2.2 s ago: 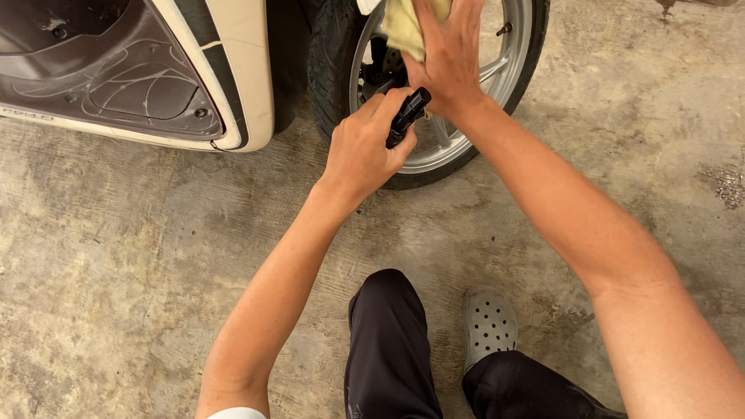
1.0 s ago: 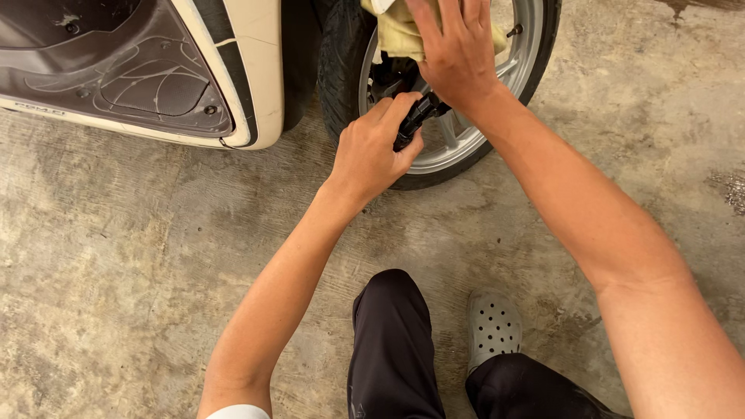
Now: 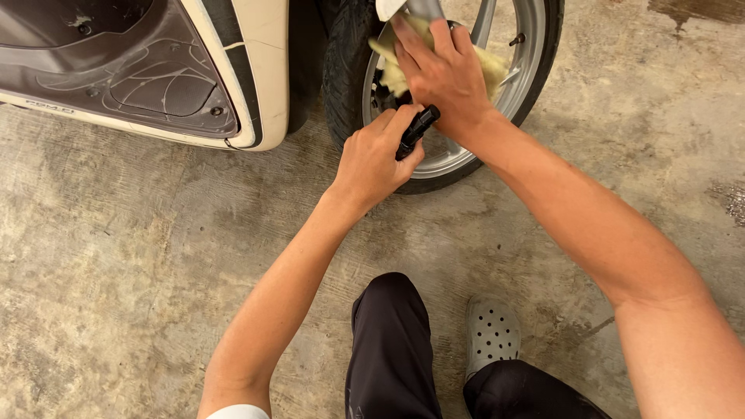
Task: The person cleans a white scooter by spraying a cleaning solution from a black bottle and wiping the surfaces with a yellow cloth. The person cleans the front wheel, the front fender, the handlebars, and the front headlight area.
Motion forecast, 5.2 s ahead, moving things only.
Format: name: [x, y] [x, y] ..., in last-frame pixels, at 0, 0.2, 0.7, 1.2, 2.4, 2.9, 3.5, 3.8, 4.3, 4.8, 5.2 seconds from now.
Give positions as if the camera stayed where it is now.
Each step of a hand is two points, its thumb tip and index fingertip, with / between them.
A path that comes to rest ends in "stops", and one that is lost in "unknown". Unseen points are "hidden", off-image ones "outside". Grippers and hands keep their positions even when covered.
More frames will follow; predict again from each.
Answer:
black spray bottle: [416, 130] [406, 125] [411, 129] [414, 131] [426, 125] [421, 131] [431, 129] [434, 135] [419, 144] [416, 143] [412, 149]
yellow cloth: [419, 56] [422, 52] [422, 59] [426, 44] [428, 27] [444, 29] [449, 36] [411, 40] [430, 58] [434, 64] [454, 83]
left hand: [420, 139]/[418, 106] [412, 137]/[411, 105] [416, 138]/[415, 106] [419, 143]/[417, 111] [431, 135]/[431, 102] [426, 135]/[426, 106] [437, 136]/[439, 106] [438, 141]/[442, 110] [424, 151]/[423, 121] [421, 151]/[421, 123] [418, 154]/[417, 125]
right hand: [417, 68]/[411, 41] [424, 74]/[411, 38] [440, 67]/[419, 51] [427, 33]/[415, 28] [431, 37]/outside [444, 24]/outside [446, 29]/[441, 18] [432, 53]/[416, 31] [448, 70]/[423, 56] [456, 82]/[432, 67] [457, 99]/[444, 84]

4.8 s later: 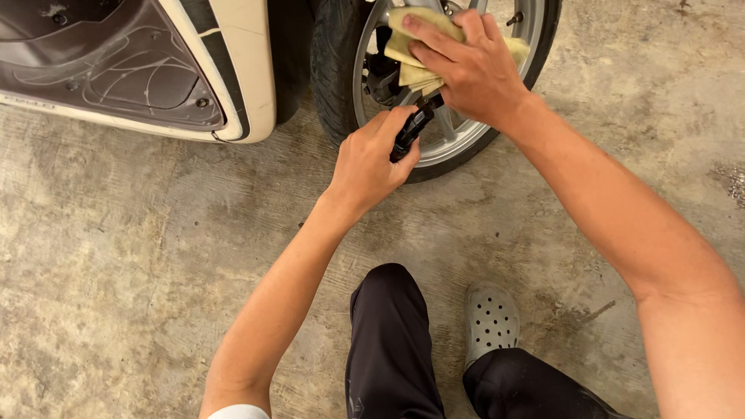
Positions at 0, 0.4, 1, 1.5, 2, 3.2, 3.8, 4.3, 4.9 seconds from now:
black spray bottle: [410, 133] [406, 139] [406, 147] [411, 148] [417, 154] [398, 153] [418, 145] [419, 144] [414, 151]
yellow cloth: [428, 49] [449, 69] [468, 108] [484, 123] [469, 107] [463, 103] [471, 102] [453, 64] [427, 38]
left hand: [415, 141]/[414, 112] [412, 145]/[411, 114] [413, 151]/[412, 125] [417, 155]/[418, 128] [421, 162]/[421, 135] [407, 157]/[406, 133] [426, 148]/[425, 125] [429, 149]/[426, 122] [424, 154]/[420, 131]
right hand: [451, 68]/[427, 52] [453, 86]/[439, 71] [476, 120]/[447, 115] [491, 134]/[465, 128] [463, 113]/[441, 92] [471, 126]/[464, 83] [485, 119]/[464, 81] [443, 62]/[449, 25] [430, 43]/[423, 14]

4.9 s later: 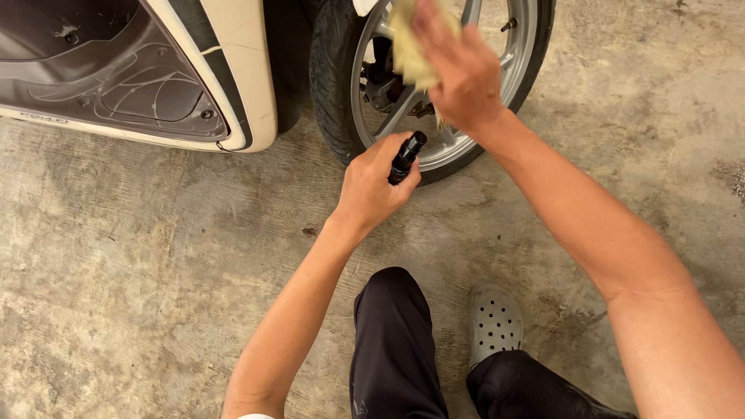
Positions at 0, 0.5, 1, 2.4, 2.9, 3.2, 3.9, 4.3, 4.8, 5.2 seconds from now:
black spray bottle: [406, 157] [408, 157] [410, 154] [400, 180] [413, 178] [426, 160] [425, 135] [406, 137] [423, 144] [420, 157]
yellow cloth: [417, 47] [429, 46] [409, 35] [456, 114] [459, 106] [458, 121] [473, 120] [465, 94] [459, 105] [459, 132]
left hand: [416, 160]/[412, 137] [418, 160]/[414, 136] [421, 158]/[417, 134] [410, 183]/[407, 162] [421, 184]/[420, 162] [434, 165]/[431, 141] [426, 145]/[427, 110] [407, 152]/[406, 125] [426, 155]/[426, 131] [419, 170]/[417, 152]
right hand: [420, 51]/[412, 24] [442, 49]/[433, 9] [409, 43]/outside [464, 129]/[447, 107] [463, 122]/[451, 93] [468, 137]/[448, 110] [482, 135]/[466, 98] [470, 105]/[461, 72] [469, 134]/[453, 113] [460, 154]/[453, 143]

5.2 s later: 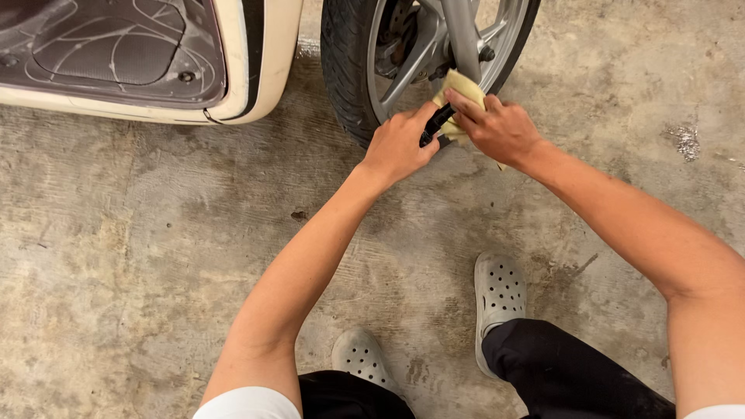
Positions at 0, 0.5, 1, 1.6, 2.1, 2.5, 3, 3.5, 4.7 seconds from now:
black spray bottle: [435, 123] [435, 129] [441, 124] [439, 125] [429, 119] [426, 123] [405, 94] [414, 88] [415, 68]
yellow cloth: [461, 100] [463, 90] [467, 105] [478, 99] [467, 64] [472, 68] [470, 77] [470, 84] [502, 120]
left hand: [434, 137]/[433, 118] [435, 140]/[435, 117] [439, 139]/[440, 115] [438, 139]/[439, 116] [430, 129]/[430, 110] [425, 132]/[425, 108] [411, 100]/[408, 59] [418, 96]/[416, 56] [430, 75]/[407, 16]
right hand: [463, 123]/[455, 111] [473, 115]/[460, 86] [477, 127]/[464, 107] [478, 122]/[467, 91] [471, 94]/[464, 54] [464, 92]/[463, 57] [466, 105]/[459, 65] [467, 112]/[460, 72] [511, 109]/[495, 106]

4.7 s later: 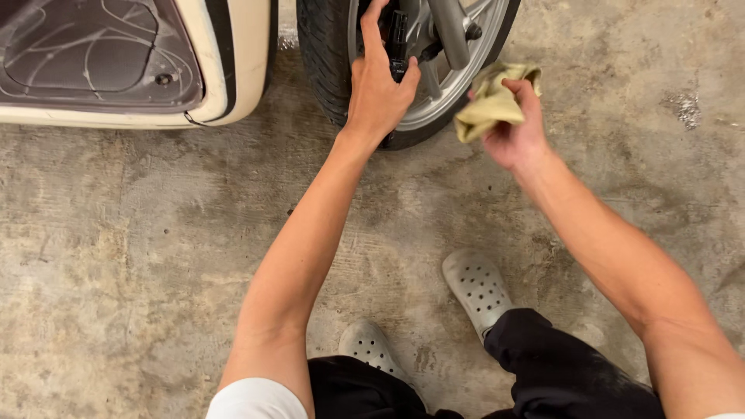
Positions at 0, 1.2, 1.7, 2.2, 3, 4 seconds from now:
black spray bottle: [397, 52] [386, 41] [378, 118] [387, 133] [397, 147] [402, 165]
yellow cloth: [494, 100] [430, 86] [387, 37] [383, 72] [394, 93] [413, 106]
left hand: [414, 59]/outside [405, 59]/[392, 32] [387, 132]/[379, 117] [396, 144]/[391, 128] [400, 157]/[400, 139] [402, 178]/[407, 158]
right hand: [503, 88]/[486, 85] [423, 97]/[413, 51] [392, 84]/[405, 14] [394, 108]/[392, 58] [412, 125]/[395, 73] [429, 131]/[405, 93]

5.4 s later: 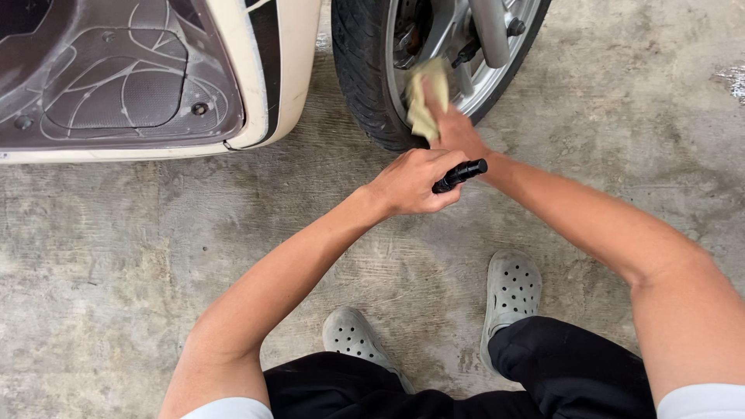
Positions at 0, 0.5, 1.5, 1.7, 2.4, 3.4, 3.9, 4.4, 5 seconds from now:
black spray bottle: [458, 176] [455, 165] [458, 179] [458, 178] [455, 183] [453, 162] [454, 153] [459, 150] [457, 146]
yellow cloth: [426, 98] [430, 41] [408, 45] [430, 58] [417, 93] [462, 103] [463, 96] [472, 110] [476, 95]
left hand: [457, 187]/[457, 173] [461, 179]/[461, 159] [460, 190]/[463, 174] [460, 191]/[462, 177] [455, 195]/[464, 176] [456, 173]/[451, 156] [454, 165]/[448, 150] [458, 163]/[454, 148] [459, 161]/[453, 145]
right hand: [426, 130]/[421, 80] [443, 68]/outside [431, 42]/outside [439, 30]/outside [441, 127]/[408, 77] [480, 98]/[448, 77] [484, 100]/[450, 82] [490, 127]/[460, 94] [486, 112]/[475, 67]

